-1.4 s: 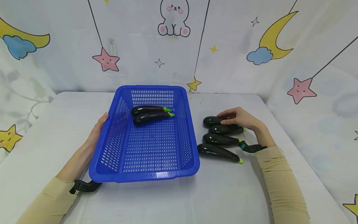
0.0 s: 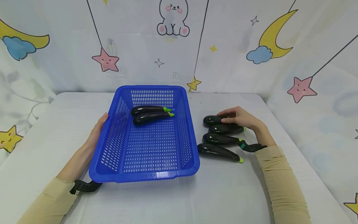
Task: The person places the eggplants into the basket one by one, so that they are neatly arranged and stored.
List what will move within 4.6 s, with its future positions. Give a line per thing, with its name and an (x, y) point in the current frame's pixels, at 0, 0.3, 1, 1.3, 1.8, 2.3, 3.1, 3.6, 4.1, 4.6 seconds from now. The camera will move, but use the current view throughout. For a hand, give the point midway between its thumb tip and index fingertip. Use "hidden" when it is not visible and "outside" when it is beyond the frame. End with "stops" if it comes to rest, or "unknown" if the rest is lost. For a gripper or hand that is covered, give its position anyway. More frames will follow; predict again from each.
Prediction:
dark purple eggplant: (219, 120) (219, 120) (220, 119) (220, 118) (221, 115) (217, 111) (203, 101) (192, 100) (181, 101) (169, 101)
right hand: (220, 119) (220, 119) (221, 117) (222, 116) (223, 114) (219, 109) (205, 98) (193, 98) (182, 98) (170, 97)

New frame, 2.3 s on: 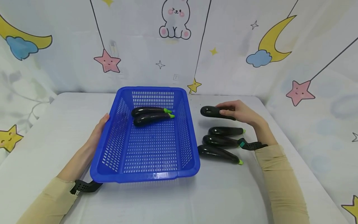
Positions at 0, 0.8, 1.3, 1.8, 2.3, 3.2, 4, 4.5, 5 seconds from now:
dark purple eggplant: (217, 113) (204, 103) (193, 102) (182, 103) (170, 102) (148, 101) (144, 110) (146, 115) (148, 118)
right hand: (219, 111) (205, 100) (194, 99) (183, 100) (171, 99) (147, 98) (142, 108) (144, 113) (146, 117)

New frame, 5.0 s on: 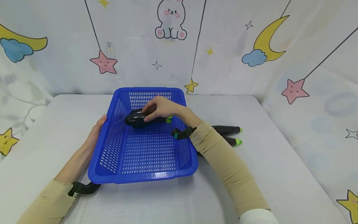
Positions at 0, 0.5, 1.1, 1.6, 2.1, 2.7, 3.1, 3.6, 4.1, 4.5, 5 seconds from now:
dark purple eggplant: (145, 119) (145, 122) (146, 124) (151, 127) stops
right hand: (143, 117) (144, 120) (144, 122) (147, 125) (149, 127) (149, 125) stops

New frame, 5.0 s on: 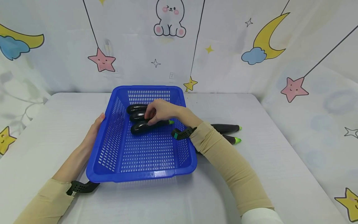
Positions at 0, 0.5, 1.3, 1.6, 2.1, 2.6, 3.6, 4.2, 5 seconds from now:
right hand: (147, 122) (146, 121) (154, 107) (161, 104) (176, 102) (189, 108) (208, 118) (217, 120) (223, 126)

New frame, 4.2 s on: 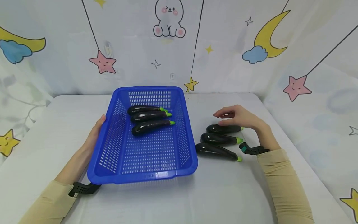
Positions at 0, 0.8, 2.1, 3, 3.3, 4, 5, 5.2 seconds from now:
dark purple eggplant: (223, 129) (222, 129) (222, 127) (221, 127) (221, 126) (220, 123) (218, 117) (216, 115)
right hand: (218, 120) (225, 126) (224, 127) (223, 127) (223, 126) (222, 122) (220, 117) (218, 114)

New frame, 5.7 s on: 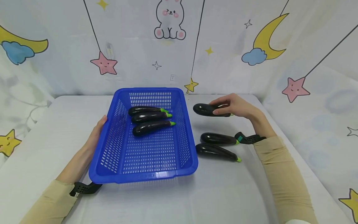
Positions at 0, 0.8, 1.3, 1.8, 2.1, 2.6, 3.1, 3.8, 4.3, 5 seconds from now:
dark purple eggplant: (212, 111) (195, 105) (181, 105) (166, 108) (158, 110) (145, 119) (144, 128) (145, 133) (146, 135) (148, 138)
right hand: (213, 109) (196, 103) (181, 103) (165, 106) (157, 109) (144, 118) (141, 128) (143, 134) (144, 135) (147, 137)

